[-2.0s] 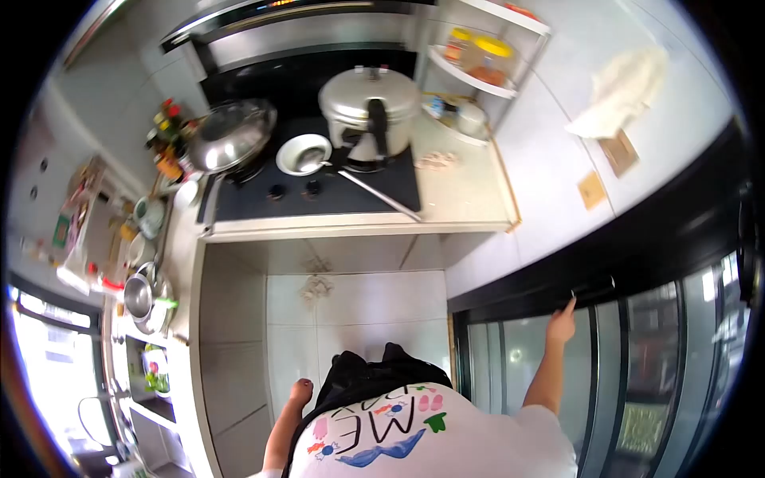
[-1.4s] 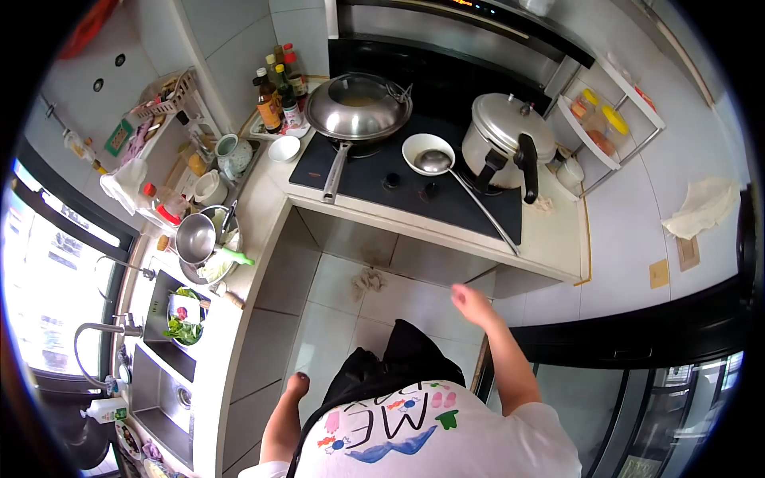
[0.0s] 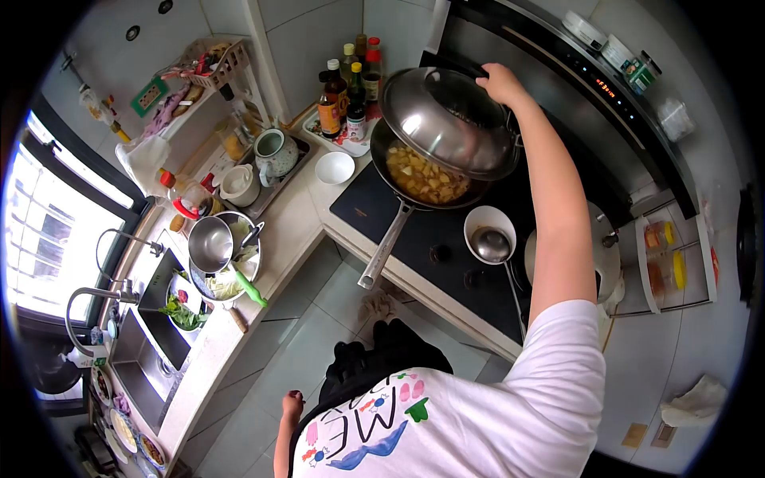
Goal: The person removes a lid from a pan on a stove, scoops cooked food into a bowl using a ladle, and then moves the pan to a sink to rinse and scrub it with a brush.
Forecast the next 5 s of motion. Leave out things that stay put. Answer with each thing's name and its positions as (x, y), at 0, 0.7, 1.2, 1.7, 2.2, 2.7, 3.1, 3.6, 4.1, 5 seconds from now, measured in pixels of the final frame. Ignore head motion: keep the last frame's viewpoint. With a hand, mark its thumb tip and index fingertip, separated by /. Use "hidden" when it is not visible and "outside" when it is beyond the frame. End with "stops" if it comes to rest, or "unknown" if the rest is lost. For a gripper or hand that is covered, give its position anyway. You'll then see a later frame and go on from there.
domed steel pan lid: (448, 122) (439, 144) (504, 133) (673, 309) (613, 360) (606, 355) (606, 357) (601, 364) (609, 356) (612, 348)
left hand: (299, 392)/(299, 392) (298, 396)/(299, 396) (294, 389)/(293, 388) (292, 374)/(290, 375) (346, 366)/(343, 368) (351, 379)/(347, 378) (373, 383)/(369, 380) (377, 386)/(373, 383) (372, 383)/(368, 379) (364, 385)/(360, 381)
right hand: (475, 80)/(482, 67) (459, 104)/(466, 94) (559, 90)/(569, 78) (693, 340)/(686, 346) (615, 379)/(611, 386) (607, 375)/(607, 377) (607, 374)/(608, 374) (599, 375)/(599, 375) (603, 376)/(602, 377) (592, 380)/(594, 386)

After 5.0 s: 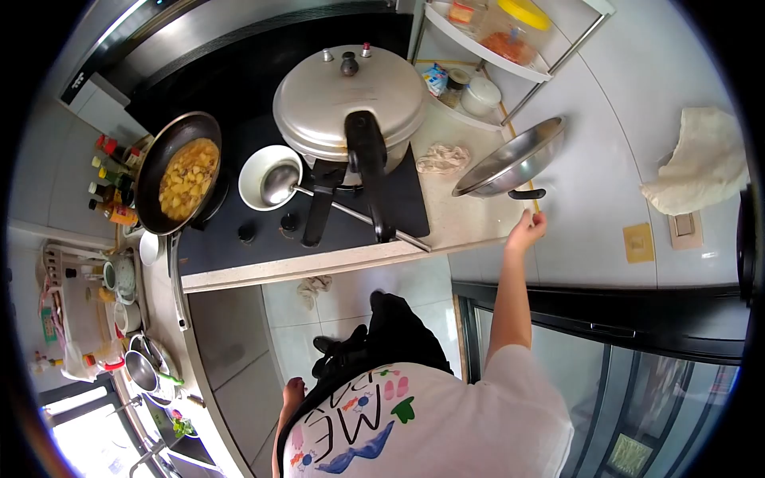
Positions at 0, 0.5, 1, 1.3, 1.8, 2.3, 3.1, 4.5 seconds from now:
long steel ladle: (329, 202) (320, 196) (312, 193) (269, 229) (183, 204) (205, 169) (188, 181) (178, 181)
left hand: (301, 380)/(300, 378) (293, 386)/(293, 384) (275, 395)/(275, 392) (240, 396)/(240, 389) (202, 365)/(204, 357) (176, 344)/(177, 337) (161, 336)/(163, 330) (162, 340)/(163, 333)
right hand: (526, 209)/(538, 212) (405, 245)/(403, 233) (357, 293)/(356, 282) (289, 329)/(290, 321) (218, 305)/(213, 294) (224, 239)/(227, 238) (208, 241)/(213, 241) (202, 219)/(207, 221)

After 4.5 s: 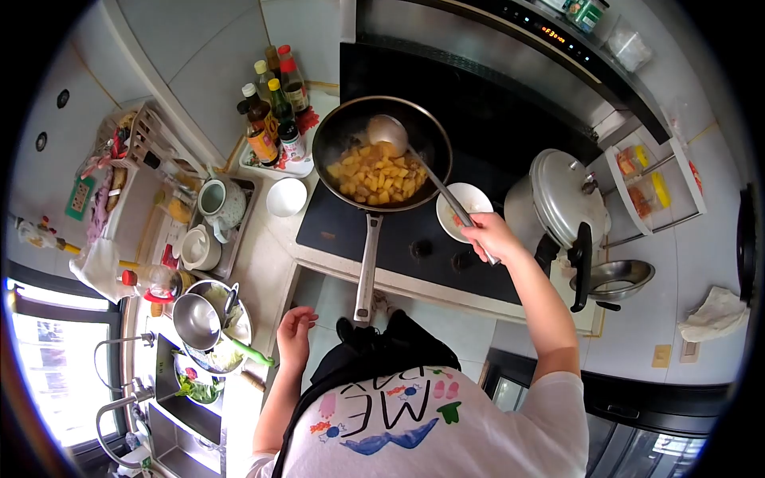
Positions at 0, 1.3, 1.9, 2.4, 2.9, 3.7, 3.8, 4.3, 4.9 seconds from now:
long steel ladle: (426, 172) (430, 194) (444, 182) (448, 188) (448, 168) (400, 175) (398, 175) (399, 191) (399, 191)
right hand: (465, 231)/(469, 236) (489, 268)/(493, 270) (503, 257)/(504, 239) (518, 261)/(515, 236) (481, 239)/(485, 219) (431, 245)/(438, 228) (428, 251)/(435, 233) (428, 247)/(434, 237) (419, 252)/(423, 244)

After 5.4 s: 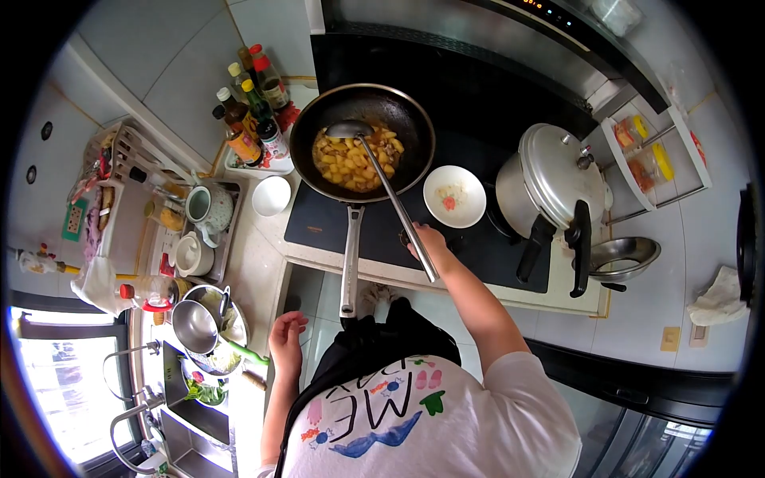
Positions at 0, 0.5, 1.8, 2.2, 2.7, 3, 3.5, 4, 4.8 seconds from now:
long steel ladle: (382, 178) (382, 178) (431, 179) (428, 180) (434, 180) (410, 163) (439, 168) (409, 216) (403, 200)
dark frying pan with steel handle: (362, 142) (362, 142) (363, 141) (368, 141) (367, 141) (367, 140) (369, 139) stops
left hand: (294, 322)/(299, 314) (323, 280)/(341, 281) (357, 263)/(345, 272) (363, 272)/(352, 280) (363, 272)/(354, 279) (362, 272)/(355, 279) (365, 274)/(359, 278) (380, 267)/(372, 268) (374, 266)/(367, 266)
right hand: (407, 240)/(417, 237) (411, 228)/(423, 216) (480, 244)/(474, 216) (466, 249)/(464, 223) (476, 254)/(477, 229) (452, 238)/(452, 211) (476, 251)/(480, 227) (450, 276)/(446, 281) (448, 263)/(437, 261)

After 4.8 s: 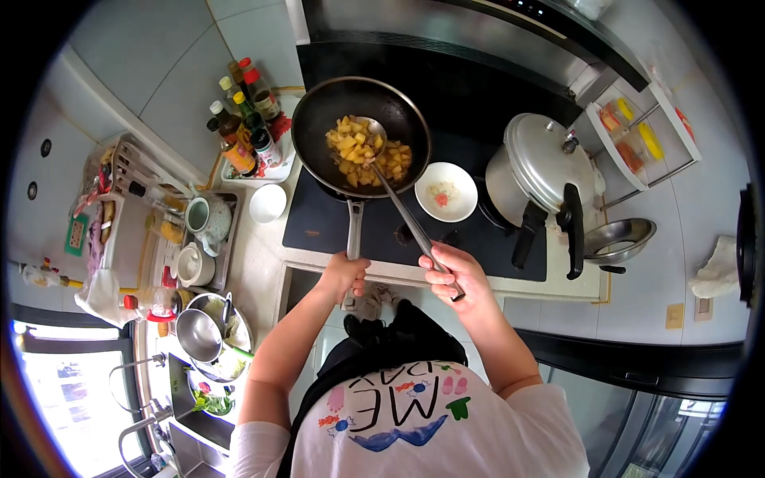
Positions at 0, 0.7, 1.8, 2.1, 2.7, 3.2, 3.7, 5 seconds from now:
long steel ladle: (394, 197) (470, 203) (485, 226) (495, 221) (387, 184) (387, 198) (424, 192) (375, 204)
left hand: (370, 261)/(363, 263) (360, 263)/(352, 263) (355, 265)/(348, 264) (358, 267)/(350, 267) (361, 272)/(354, 273) (362, 274)/(355, 275) (361, 274)/(355, 275) (366, 268)/(359, 267)
right hand: (439, 250)/(429, 249) (512, 294)/(498, 276) (492, 321)/(500, 302) (501, 315)/(505, 292) (441, 259)/(438, 231) (458, 262)/(449, 234) (474, 264)/(474, 236) (417, 257)/(409, 256)

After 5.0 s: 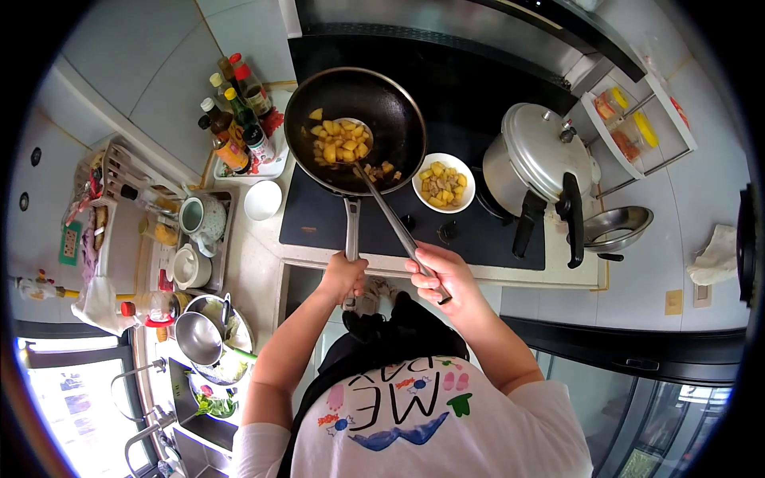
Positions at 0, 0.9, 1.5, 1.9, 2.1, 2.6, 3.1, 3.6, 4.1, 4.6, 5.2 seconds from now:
long steel ladle: (377, 197) (480, 227) (486, 216) (498, 211) (490, 186) (373, 165) (369, 168) (417, 182) (401, 178) (430, 174) (465, 205)
dark frying pan with steel handle: (355, 131) (351, 136) (351, 136) (354, 136) (352, 135) (350, 136) (353, 137) (351, 137) (351, 136) (363, 126) (417, 106)
left hand: (367, 263)/(360, 262) (356, 262)/(348, 262) (356, 262)/(348, 262) (358, 263)/(349, 263) (358, 263)/(350, 264) (359, 268)/(354, 270) (360, 269)/(354, 269) (360, 267)/(353, 272) (356, 258)/(351, 266) (368, 266)/(360, 268) (387, 254)/(378, 256)
right hand: (421, 250)/(412, 249) (497, 303)/(494, 286) (498, 316)/(509, 289) (502, 318)/(508, 297) (506, 298)/(509, 271) (440, 229)/(431, 204) (447, 234)/(434, 210) (481, 240)/(470, 215) (466, 242)/(459, 215) (492, 254)/(489, 226) (523, 293)/(524, 268)

